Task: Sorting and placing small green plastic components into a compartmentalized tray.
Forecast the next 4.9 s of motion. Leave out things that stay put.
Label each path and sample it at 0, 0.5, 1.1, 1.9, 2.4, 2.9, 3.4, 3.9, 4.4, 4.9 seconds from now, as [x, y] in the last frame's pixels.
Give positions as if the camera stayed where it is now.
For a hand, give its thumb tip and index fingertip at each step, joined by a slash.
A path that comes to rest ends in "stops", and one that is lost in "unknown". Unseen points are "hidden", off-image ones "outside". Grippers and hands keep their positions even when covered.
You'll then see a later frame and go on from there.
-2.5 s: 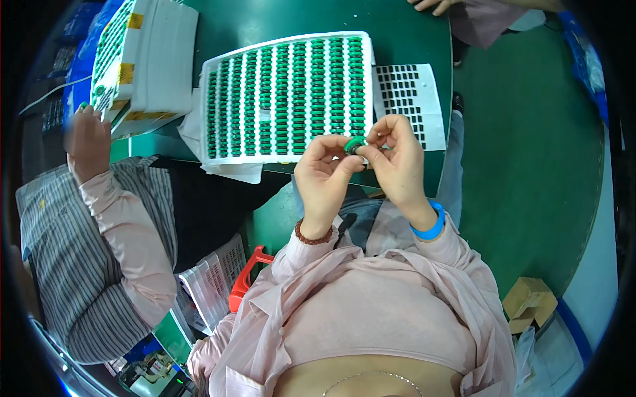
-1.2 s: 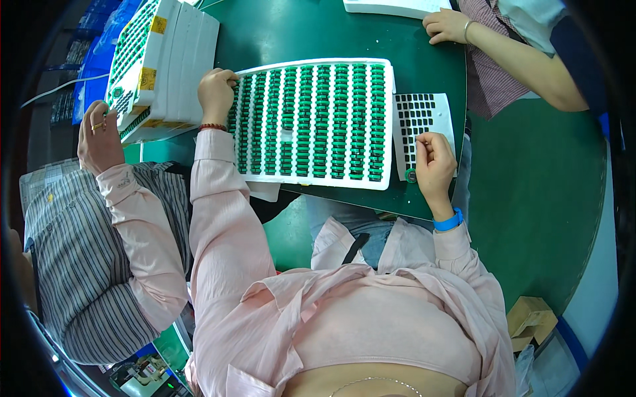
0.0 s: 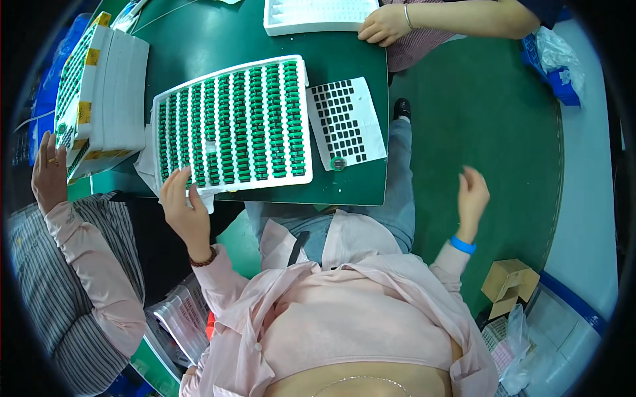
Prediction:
small round green component: hidden hidden hidden hidden [178, 189] [287, 164] [286, 170] [285, 165] [251, 174] [165, 110]
left hand: [189, 186]/[187, 168] [227, 230]/[225, 217] [177, 209]/[172, 199] [174, 190]/[170, 188] [171, 194]/[171, 196] [277, 170]/[280, 154] [278, 175]/[281, 162] [283, 177]/[279, 160] [248, 179]/[250, 168] [162, 114]/[162, 106]
right hand: [461, 178]/[464, 169] [358, 97]/[354, 90] [358, 91]/[361, 91] [361, 88]/[364, 89] [355, 102]/[358, 104] [294, 165]/[295, 168] [291, 169]/[295, 169] [291, 171]/[299, 170] [348, 112]/[349, 102] [347, 119]/[345, 103]

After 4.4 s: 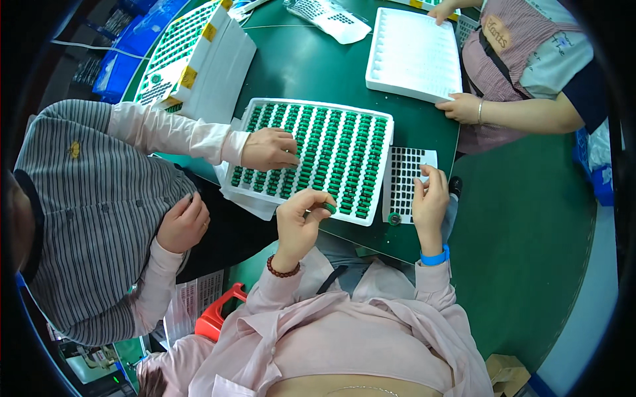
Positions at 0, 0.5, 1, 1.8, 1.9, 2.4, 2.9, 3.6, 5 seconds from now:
small round green component: [329, 207] [275, 128] hidden hidden hidden hidden hidden hidden hidden
left hand: [325, 210]/[330, 203] [271, 130]/[274, 124] [251, 102]/[254, 103] [250, 118]/[260, 98] [247, 119]/[258, 99] [251, 189]/[251, 180] [242, 181]/[244, 180] [243, 181]/[245, 178] [357, 233]/[357, 220]
right hand: [417, 179]/[421, 172] [413, 183]/[416, 170] [412, 182]/[415, 170] [416, 180]/[419, 169] [416, 180]/[420, 168] [416, 178]/[419, 163] [417, 175]/[418, 164] [416, 170]/[420, 171] [362, 228]/[367, 228]

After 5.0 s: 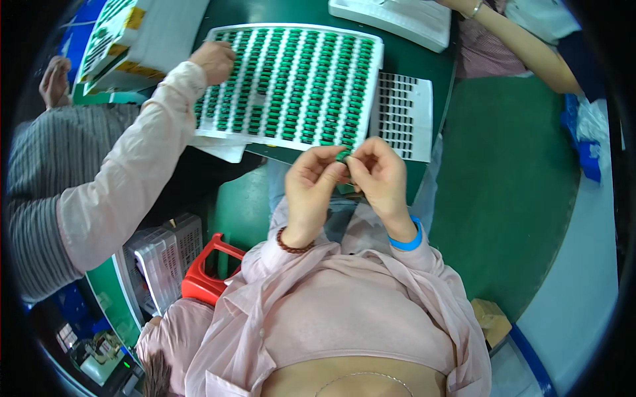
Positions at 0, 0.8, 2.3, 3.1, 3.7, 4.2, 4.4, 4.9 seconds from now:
small round green component: hidden hidden hidden [354, 142] [353, 139] [269, 135] [237, 141] [232, 126]
left hand: [341, 165]/[340, 149] [208, 127]/[209, 121] [200, 114]/[198, 110] [343, 142]/[346, 136] [345, 142]/[346, 136] [266, 140]/[264, 132] [233, 144]/[233, 137] [228, 130]/[227, 124]
right hand: [347, 159]/[354, 158] [403, 141]/[406, 134] [413, 104]/[417, 106] [360, 144]/[363, 146] [356, 141]/[363, 143] [426, 116]/[427, 106] [421, 126]/[421, 117] [415, 127]/[414, 123]

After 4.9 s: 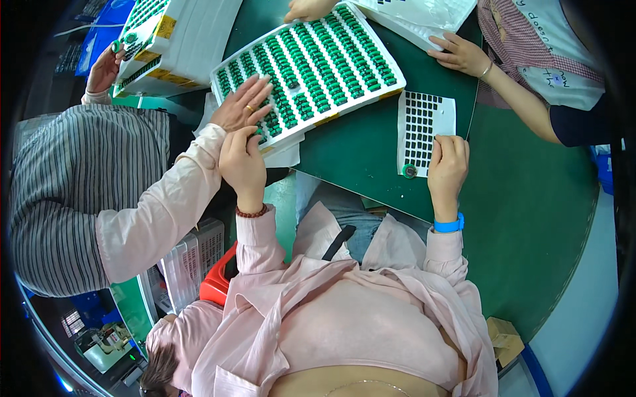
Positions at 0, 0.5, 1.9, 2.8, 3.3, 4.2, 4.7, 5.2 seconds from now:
left hand: [255, 135]/[253, 129] [262, 134]/[264, 129] [252, 125]/[245, 126] [363, 178]/[366, 173] [363, 178]/[366, 172] [254, 136]/[254, 134] [274, 136]/[274, 135] [279, 126]/[281, 127]
right hand: [439, 141]/[439, 137] [441, 149]/[442, 145] [442, 153]/[447, 154] [375, 178]/[377, 181] [376, 175]/[377, 178] [445, 165]/[445, 159] stops

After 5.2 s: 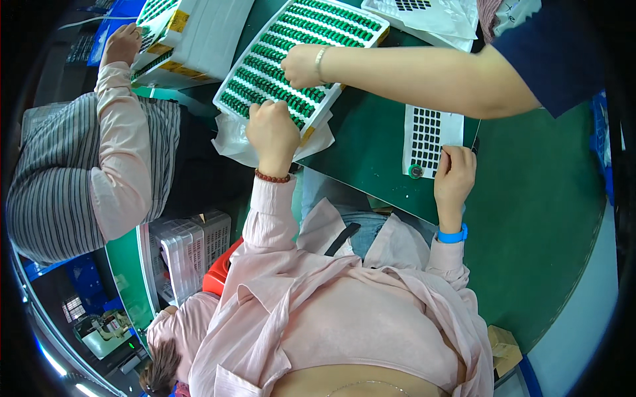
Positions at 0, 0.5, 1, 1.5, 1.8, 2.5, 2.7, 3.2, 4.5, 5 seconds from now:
small round green component: hidden hidden [336, 140] [353, 140] [347, 146] hidden hidden hidden hidden hidden
small round green component: hidden hidden hidden hidden hidden hidden hidden hidden [265, 99] [370, 151]
left hand: [277, 120]/[279, 121] [271, 116]/[265, 117] [329, 137]/[333, 128] [348, 142]/[352, 136] [344, 150]/[347, 140] [264, 111]/[264, 107] [264, 109]/[265, 106] [261, 106]/[262, 104] [260, 107]/[257, 107] [360, 147]/[366, 146]
right hand: [442, 148]/[442, 146] [439, 147]/[442, 146] [361, 146]/[361, 147] [359, 142]/[361, 145] [365, 141]/[372, 136] [432, 137]/[431, 133] [432, 137]/[432, 133] [431, 136]/[431, 133] [433, 142]/[436, 140] [376, 149]/[374, 152]

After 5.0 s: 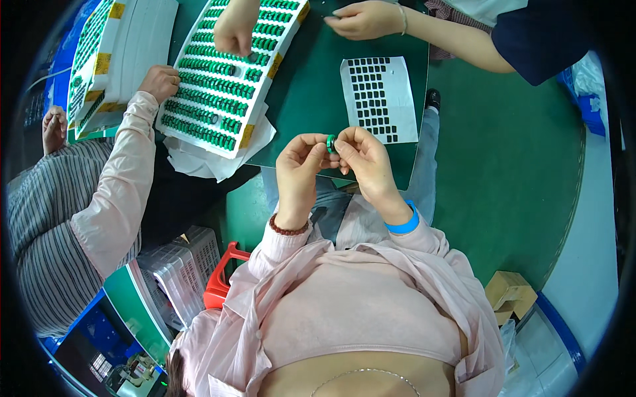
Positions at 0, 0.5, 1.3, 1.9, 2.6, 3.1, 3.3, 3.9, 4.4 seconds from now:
small round green component: [331, 145] [326, 141] [288, 140] hidden hidden hidden hidden hidden hidden
small round green component: hidden hidden hidden hidden hidden [207, 117] [282, 131] [338, 146] [331, 150]
left hand: [320, 142]/[326, 140] [318, 140]/[323, 140] [287, 142]/[285, 136] [212, 120]/[210, 117] [210, 120]/[206, 119] [202, 122]/[200, 124] [270, 130]/[274, 123] [330, 146]/[336, 140] [324, 151]/[324, 144]
right hand: [337, 142]/[335, 145] [334, 138]/[334, 142] [371, 129]/[370, 121] [399, 128]/[397, 123] [402, 129]/[399, 123] [396, 131]/[396, 125] [395, 128]/[396, 127] [345, 145]/[344, 147] [350, 145]/[357, 131]

